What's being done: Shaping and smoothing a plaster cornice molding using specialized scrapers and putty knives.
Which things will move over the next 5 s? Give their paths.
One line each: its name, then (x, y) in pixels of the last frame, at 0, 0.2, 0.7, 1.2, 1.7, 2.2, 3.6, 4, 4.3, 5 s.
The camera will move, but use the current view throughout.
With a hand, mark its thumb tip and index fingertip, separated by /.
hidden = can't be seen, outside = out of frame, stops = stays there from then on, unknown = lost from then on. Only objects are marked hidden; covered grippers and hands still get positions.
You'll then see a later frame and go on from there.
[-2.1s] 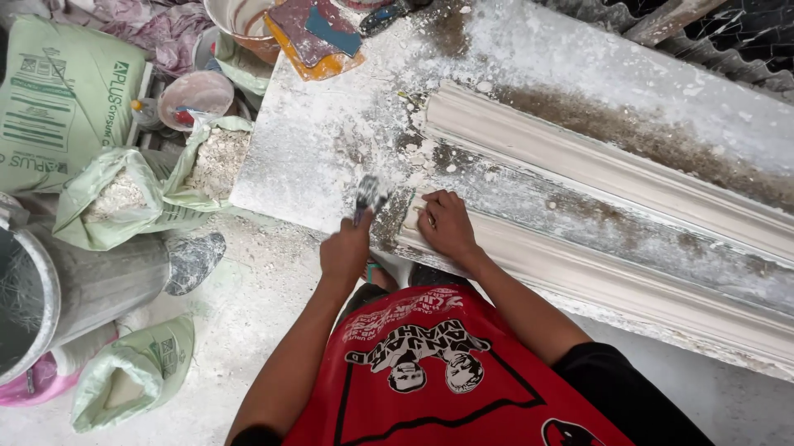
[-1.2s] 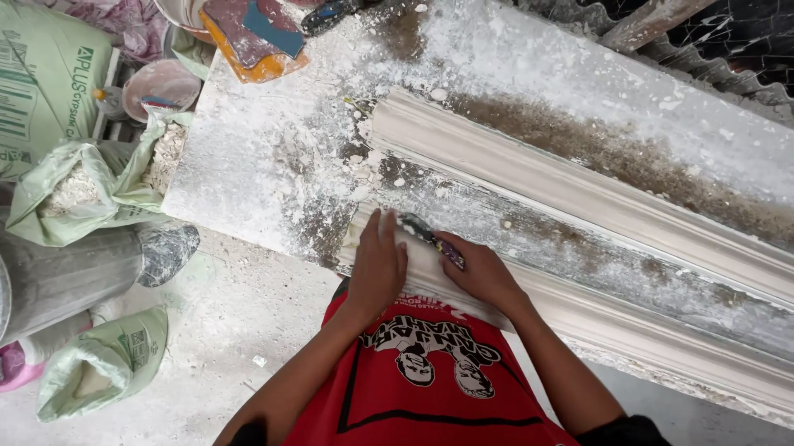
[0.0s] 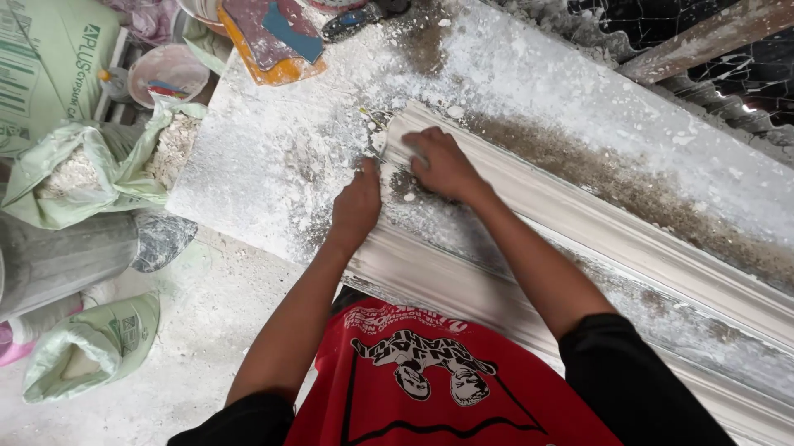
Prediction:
putty knife with purple patterned handle: (370, 167) (371, 168) (377, 163) (383, 149) (366, 162) (366, 159) (388, 147) (387, 144) (387, 141) (371, 138)
left hand: (376, 175)/(369, 167) (375, 182)/(371, 163) (375, 176)/(375, 171) (385, 161)/(385, 160) (371, 176)/(372, 167) (370, 175)/(370, 162) (387, 163)/(387, 159) (375, 159)/(378, 148) (374, 160)/(376, 150) (381, 145)/(386, 133)
right hand: (416, 164)/(407, 140) (403, 151)/(403, 112) (397, 158)/(414, 111) (399, 153)/(416, 111) (397, 145)/(389, 118) (399, 122)/(394, 131) (423, 139)/(419, 122) (413, 131)/(419, 123) (414, 135)/(419, 136) (413, 144)/(415, 137)

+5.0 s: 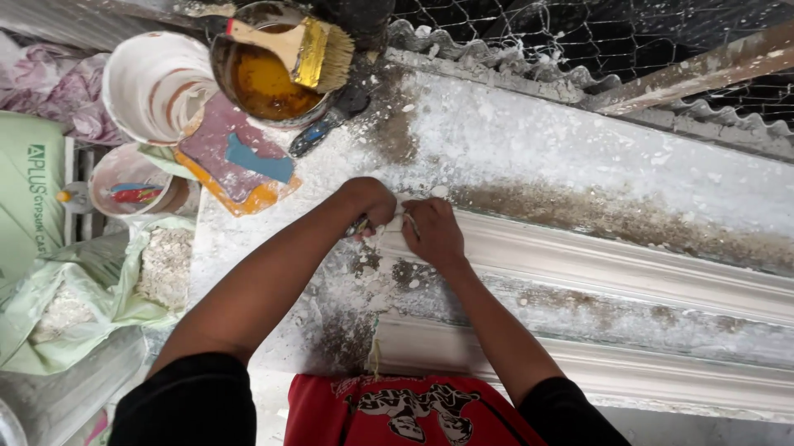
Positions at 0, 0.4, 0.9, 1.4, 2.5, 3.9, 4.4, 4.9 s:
putty knife with purple patterned handle: (361, 224) (378, 219) (388, 222) hidden hidden (387, 228) stops
left hand: (375, 232)/(375, 214) (371, 242)/(367, 226) (377, 244)/(379, 234) (394, 224)/(391, 221) (406, 221)/(398, 211) (376, 241)/(378, 238) (388, 249)/(384, 239) (383, 246)/(381, 238)
right hand: (406, 221)/(407, 212) (414, 212)/(406, 209) (418, 222)/(409, 209) (418, 224)/(410, 214) (416, 227)/(411, 217) (417, 223)/(409, 212) (419, 223)/(410, 213) (446, 250)/(441, 230)

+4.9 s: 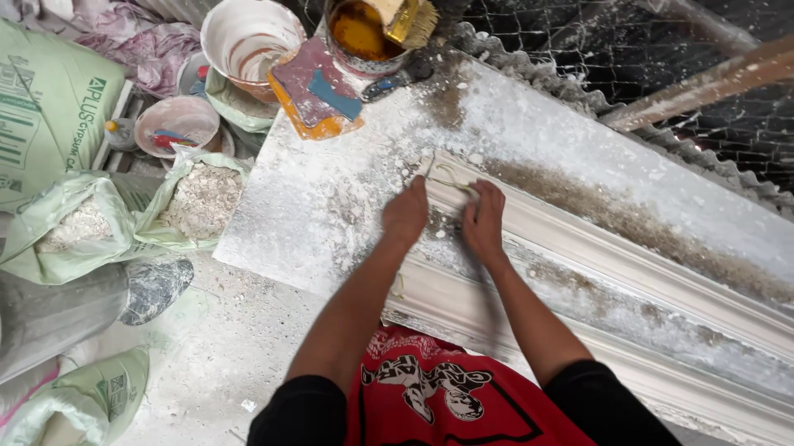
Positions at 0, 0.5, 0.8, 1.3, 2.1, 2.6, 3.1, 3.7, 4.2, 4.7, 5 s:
putty knife with purple patterned handle: (426, 175) (415, 242) (465, 293) (464, 297) (445, 290) (474, 301) (486, 306) (470, 300) (449, 293) (457, 295) (443, 292)
left hand: (418, 192)/(416, 189) (420, 258)/(416, 255) (474, 303)/(471, 309) (436, 307)/(436, 307) (423, 299)/(421, 280) (451, 310)/(448, 289) (456, 314)/(456, 294) (449, 312)/(447, 295) (428, 301)/(425, 284) (426, 299)/(425, 282) (421, 297)/(419, 281)
right hand: (472, 205)/(472, 186) (534, 311)/(532, 298) (491, 309)/(483, 299) (481, 324)/(469, 291) (466, 307)/(456, 287) (489, 316)/(477, 296) (499, 317)/(485, 296) (479, 310)/(467, 292) (469, 309)/(457, 289) (472, 310)/(460, 290) (461, 308)/(450, 287)

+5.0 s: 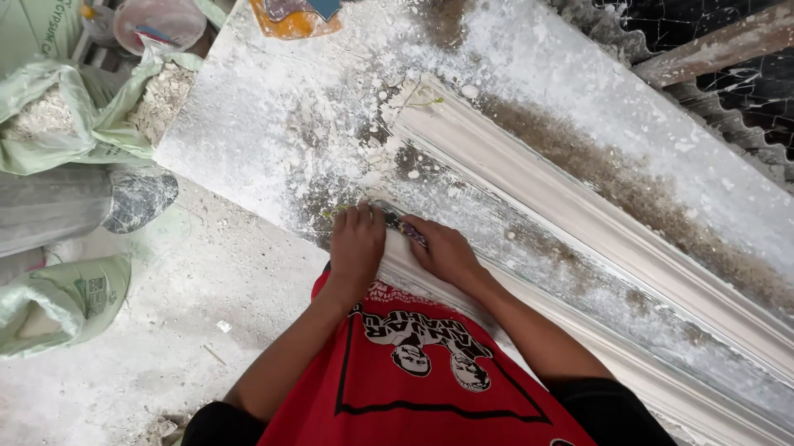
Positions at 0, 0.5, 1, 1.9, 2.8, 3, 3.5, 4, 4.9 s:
putty knife with purple patterned handle: (397, 223) (413, 226) (380, 222) (424, 228) (439, 203) (397, 168) (370, 149) (385, 159) (426, 183)
left hand: (373, 226)/(373, 208) (381, 233)/(382, 214) (352, 232)/(353, 208) (397, 230)/(398, 224) (420, 229)/(425, 215) (373, 176)/(369, 163) (340, 132)/(354, 129) (361, 141)/(376, 140) (409, 161)/(418, 161)
right hand: (413, 242)/(405, 220) (420, 237)/(410, 216) (397, 242)/(391, 219) (438, 244)/(428, 221) (442, 283)/(460, 241) (503, 294)/(540, 286) (503, 283)/(559, 301) (500, 283)/(552, 304) (501, 281)/(555, 298)

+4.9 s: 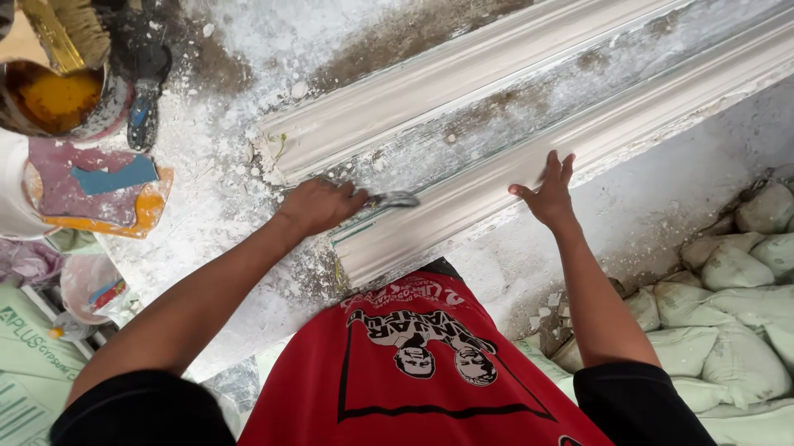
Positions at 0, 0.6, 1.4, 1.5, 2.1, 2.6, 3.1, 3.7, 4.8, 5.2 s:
putty knife with purple patterned handle: (382, 201) (451, 171) (574, 125) (596, 116) (653, 84) (777, 17) outside (779, 4) outside outside
left hand: (353, 203)/(359, 195) (432, 176)/(430, 168) (558, 132)/(550, 124) (580, 124)/(569, 116) (641, 93)/(629, 83) (769, 18)/(748, 15) outside (770, 3)/outside outside outside
right hand: (509, 188)/(558, 151) (510, 194)/(558, 158) (554, 193)/(577, 161) (586, 183)/(585, 162) (683, 119)/(714, 87) (779, 82)/outside outside outside outside outside

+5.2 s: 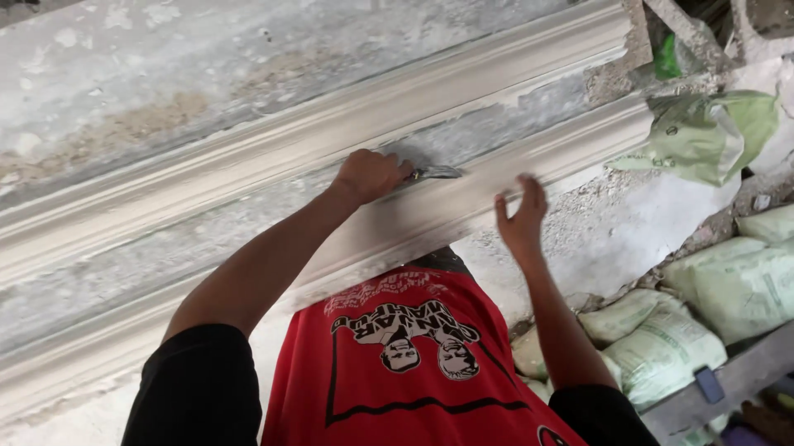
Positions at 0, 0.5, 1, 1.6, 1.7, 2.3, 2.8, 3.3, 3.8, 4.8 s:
putty knife with purple patterned handle: (426, 173) (441, 174) (501, 161) (595, 119) (602, 115) (617, 106) (624, 102) (536, 196) (506, 275) (531, 171)
left hand: (396, 174)/(399, 169) (397, 180)/(420, 166) (472, 167)/(482, 153) (562, 122)/(573, 112) (575, 119)/(579, 109) (585, 108)/(597, 98) (601, 105)/(596, 102) (543, 210)/(527, 202) (529, 291)/(507, 280) (514, 238)/(492, 225)
right hand: (495, 200)/(512, 178) (557, 170)/(620, 144) (560, 173)/(611, 145) (641, 143)/(672, 120) (638, 143)/(662, 121) (631, 140)/(638, 139) (629, 141)/(635, 136) (613, 134)/(620, 103) (546, 212)/(551, 210) (546, 189)/(530, 173)

